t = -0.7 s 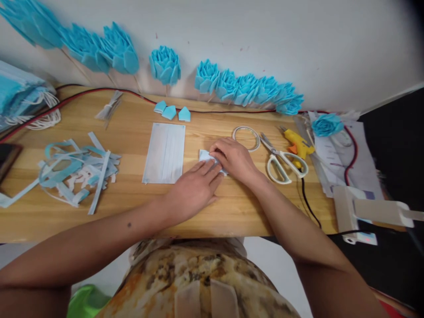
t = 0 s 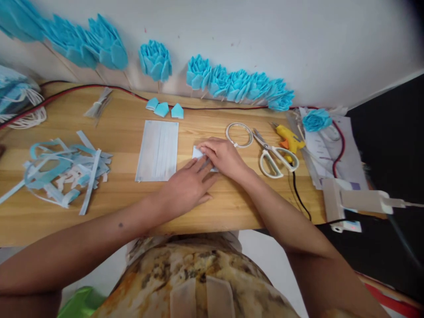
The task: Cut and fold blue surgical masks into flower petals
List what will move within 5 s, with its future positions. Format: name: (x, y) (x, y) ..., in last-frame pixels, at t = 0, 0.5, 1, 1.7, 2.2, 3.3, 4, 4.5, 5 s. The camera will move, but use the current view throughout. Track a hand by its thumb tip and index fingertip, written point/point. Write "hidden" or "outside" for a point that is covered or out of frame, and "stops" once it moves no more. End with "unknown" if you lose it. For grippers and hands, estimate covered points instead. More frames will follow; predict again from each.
left hand: (209, 194)/(216, 176) (204, 190)/(209, 178) (185, 148)/(187, 133) (196, 163)/(203, 151) (206, 186)/(209, 166) (194, 167)/(193, 145) (192, 159)/(195, 141) (192, 159)/(195, 136) (191, 155)/(196, 136)
right hand: (201, 148)/(196, 152) (202, 149)/(196, 153) (240, 151)/(230, 137) (232, 161)/(219, 153) (206, 146)/(201, 153) (205, 158)/(205, 157) (205, 159)/(204, 153) (202, 160)/(200, 151) (203, 156)/(207, 154)

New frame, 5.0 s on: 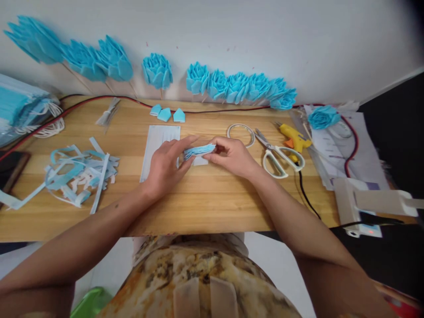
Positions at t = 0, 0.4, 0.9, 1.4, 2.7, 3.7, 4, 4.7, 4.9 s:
small stack of cut mask rectangles: (199, 151) (197, 154) (207, 160) (205, 162) stops
left hand: (192, 156)/(196, 138) (193, 159)/(196, 137) (194, 158)/(188, 127) (201, 172)/(207, 173) (193, 189)/(200, 176) (160, 120)/(161, 115) (165, 117)/(165, 114) (177, 118)/(174, 113) (178, 117)/(174, 112)
right hand: (204, 157)/(208, 155) (204, 159)/(208, 158) (207, 156)/(208, 157) (204, 155)/(201, 152) (212, 169)/(207, 159) stops

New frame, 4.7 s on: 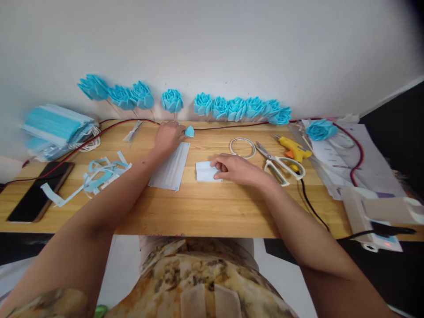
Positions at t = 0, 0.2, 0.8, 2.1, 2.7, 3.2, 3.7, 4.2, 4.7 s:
pleated surgical mask without ear loops: (171, 166) (171, 166) (171, 166) (192, 168) (209, 156) (204, 138) (198, 141) (202, 141) (215, 123)
left hand: (187, 134)/(184, 130) (187, 134)/(184, 130) (160, 138)/(159, 143) (183, 136)/(175, 120) (202, 157)/(199, 135) (187, 142)/(183, 138) (174, 132)/(177, 140) (170, 131)/(173, 140) (99, 160)/(96, 149)
right hand: (216, 176)/(212, 168) (216, 176)/(212, 169) (216, 176)/(212, 169) (205, 155)/(206, 158) (225, 135)/(215, 139) (227, 133)/(225, 134) (229, 134)/(234, 151) (233, 134)/(241, 152) (246, 124)/(244, 141)

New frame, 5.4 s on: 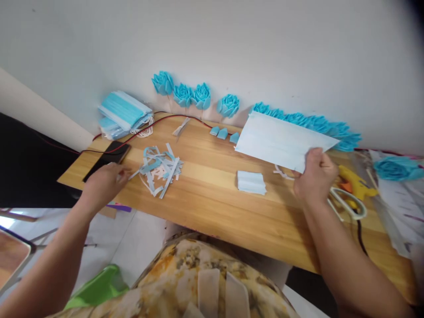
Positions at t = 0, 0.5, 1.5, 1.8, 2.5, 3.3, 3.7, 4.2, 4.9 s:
pleated surgical mask without ear loops: (282, 143) (285, 141) (264, 147) (258, 145) (263, 168) (262, 185) (257, 179) (259, 177) (253, 153)
long bent mask edge strip: (129, 178) (133, 165) (134, 182) stops
left hand: (129, 172)/(129, 171) (129, 170)/(128, 170) (259, 169)/(252, 167) (267, 151)/(262, 150) (254, 155)/(244, 177) (257, 160)/(246, 172) (251, 152)/(253, 160) (263, 166)/(258, 162) (242, 140)/(236, 138)
right hand: (317, 149)/(308, 165) (318, 147)/(310, 164) (309, 153)/(298, 169) (294, 155)/(281, 160) (288, 155)/(283, 167) (276, 161)/(279, 175) (285, 159)/(274, 170) (279, 158)/(269, 168) (281, 160)/(276, 158)

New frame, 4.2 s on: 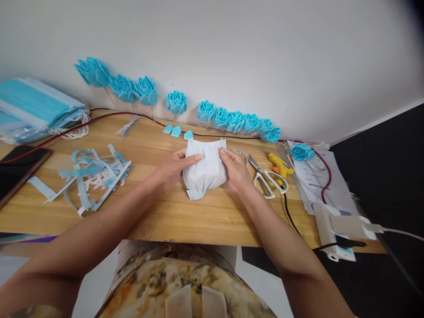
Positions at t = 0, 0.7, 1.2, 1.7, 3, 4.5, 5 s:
pleated surgical mask without ear loops: (205, 168) (197, 145) (205, 142) (206, 145) (199, 175) (208, 211) (211, 195)
left hand: (204, 156)/(204, 154) (181, 132)/(178, 131) (182, 134)/(179, 149) (176, 128)/(176, 148) (194, 145)/(186, 157) unknown
right hand: (219, 148)/(214, 159) (220, 149)/(219, 150) (226, 146)/(227, 143) (239, 140)/(237, 149) (203, 181)/(204, 185) (212, 185)/(210, 185) (217, 173)/(219, 175)

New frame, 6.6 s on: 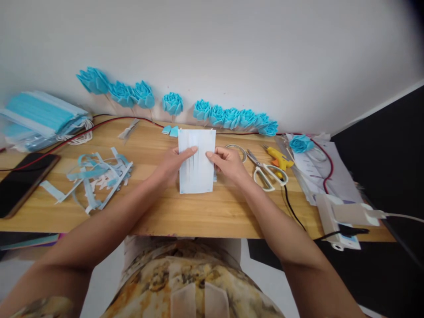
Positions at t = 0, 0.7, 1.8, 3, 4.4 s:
pleated surgical mask without ear loops: (197, 161) (184, 151) (192, 177) (189, 147) (152, 131)
white-handled scissors: (266, 172) (265, 171) (212, 148) (233, 143) (208, 163)
left hand: (200, 148)/(200, 151) (188, 138)/(186, 136) (205, 163)/(200, 168) unknown
right hand: (205, 153)/(216, 164) (264, 173)/(266, 169) (209, 155)/(210, 139) (216, 146)/(225, 137) (201, 167)/(196, 162)

